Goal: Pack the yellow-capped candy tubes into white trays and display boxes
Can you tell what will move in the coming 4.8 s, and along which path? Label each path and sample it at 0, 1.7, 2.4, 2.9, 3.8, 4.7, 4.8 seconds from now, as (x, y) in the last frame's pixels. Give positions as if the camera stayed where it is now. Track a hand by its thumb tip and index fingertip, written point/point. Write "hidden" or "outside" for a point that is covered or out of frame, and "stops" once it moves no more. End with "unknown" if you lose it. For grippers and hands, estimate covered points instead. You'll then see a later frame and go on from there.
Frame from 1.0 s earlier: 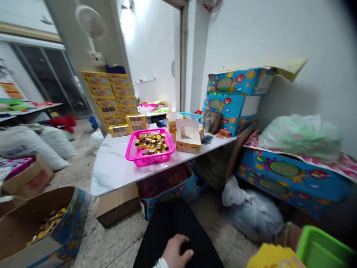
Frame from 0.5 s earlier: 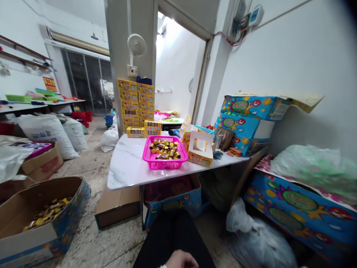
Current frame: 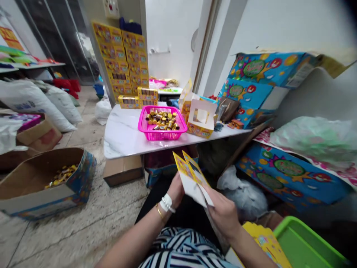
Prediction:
yellow windowed display box: (192, 179) (172, 183) (180, 183) (176, 178) (183, 203) (187, 199) (193, 201)
left hand: (188, 174)/(191, 173) (185, 214)/(183, 207) (159, 209)/(156, 195) (162, 186)/(153, 175) (173, 188)/(170, 182) (173, 181)/(169, 188) (173, 182)/(168, 188)
right hand: (215, 199)/(205, 187) (195, 197)/(189, 189) (191, 195)/(191, 196) (183, 206)/(183, 204) (184, 182)/(185, 185) (210, 178)/(202, 173) (206, 182)/(202, 180)

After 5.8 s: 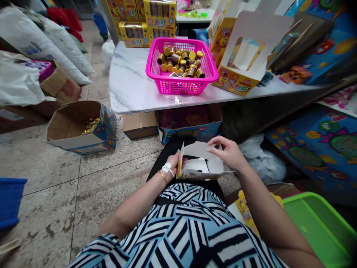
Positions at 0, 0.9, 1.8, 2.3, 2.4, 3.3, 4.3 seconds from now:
yellow windowed display box: (200, 162) (198, 165) (202, 159) (204, 166) (204, 168) (200, 173) (204, 174)
left hand: (184, 150)/(183, 156) (196, 145)/(195, 146) (200, 181)/(195, 159) (204, 187)/(201, 167) (205, 187)/(203, 168) (187, 171)/(185, 160) (199, 183)/(198, 176)
right hand: (208, 149)/(210, 148) (196, 180)/(196, 164) (217, 155)/(215, 147) (214, 161)/(210, 159) (211, 165)/(209, 159) (216, 173)/(219, 169) (205, 167)/(199, 158)

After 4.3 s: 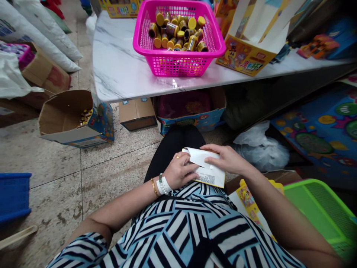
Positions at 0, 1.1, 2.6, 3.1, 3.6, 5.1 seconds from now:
yellow windowed display box: (205, 167) (203, 170) (235, 125) (260, 63) outside (291, 7)
left hand: (199, 176)/(198, 169) (199, 160)/(196, 153) (203, 141)/(205, 134) unknown
right hand: (206, 159)/(199, 150) (211, 168)/(204, 150) (285, 139)/(300, 110) unknown

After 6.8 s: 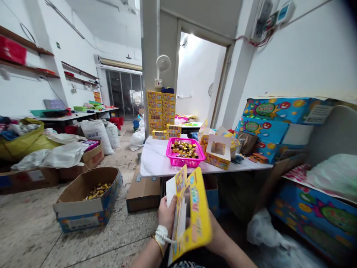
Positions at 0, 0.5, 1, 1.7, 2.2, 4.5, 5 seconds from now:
flat yellow display box blank: (190, 212) (205, 222) (200, 224) (187, 232) (192, 236) hidden hidden
left hand: (176, 195)/(174, 198) (180, 197)/(176, 194) (208, 242)/(212, 221) (187, 249)/(178, 250) (180, 250)/(181, 249) unknown

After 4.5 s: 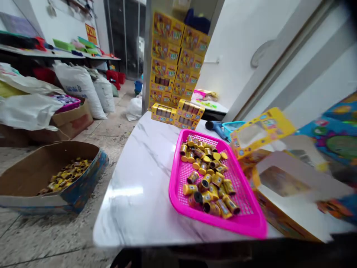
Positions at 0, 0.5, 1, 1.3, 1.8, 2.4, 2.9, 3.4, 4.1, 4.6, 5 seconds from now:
open yellow display box with white interior: (259, 141) (259, 141) (259, 141) (261, 140) (220, 127) (164, 133) (151, 159) (153, 181) (139, 158) (137, 167) (142, 174)
yellow-capped candy tube: hidden hidden hidden hidden hidden hidden hidden hidden hidden (207, 132) (156, 123)

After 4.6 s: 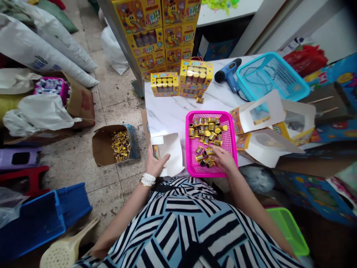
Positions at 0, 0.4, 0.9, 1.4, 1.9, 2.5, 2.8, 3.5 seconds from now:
yellow-capped candy tube: (211, 151) (179, 158) (179, 156) (179, 156) (179, 156) (179, 156) (179, 156) hidden
yellow-capped candy tube: hidden hidden hidden (197, 151) (177, 158) stops
yellow-capped candy tube: hidden hidden hidden hidden hidden (198, 159) (190, 152) (175, 149)
left hand: (170, 154)/(156, 143) (172, 151)/(166, 144) (171, 151)/(166, 143) (174, 156)/(163, 139) stops
right hand: (211, 147)/(209, 146) (180, 159)/(180, 156) (200, 153)/(203, 151) (196, 152)/(199, 149) (180, 155)/(180, 151) (199, 159)/(196, 156) (189, 153)/(187, 144) (174, 148)/(175, 146)

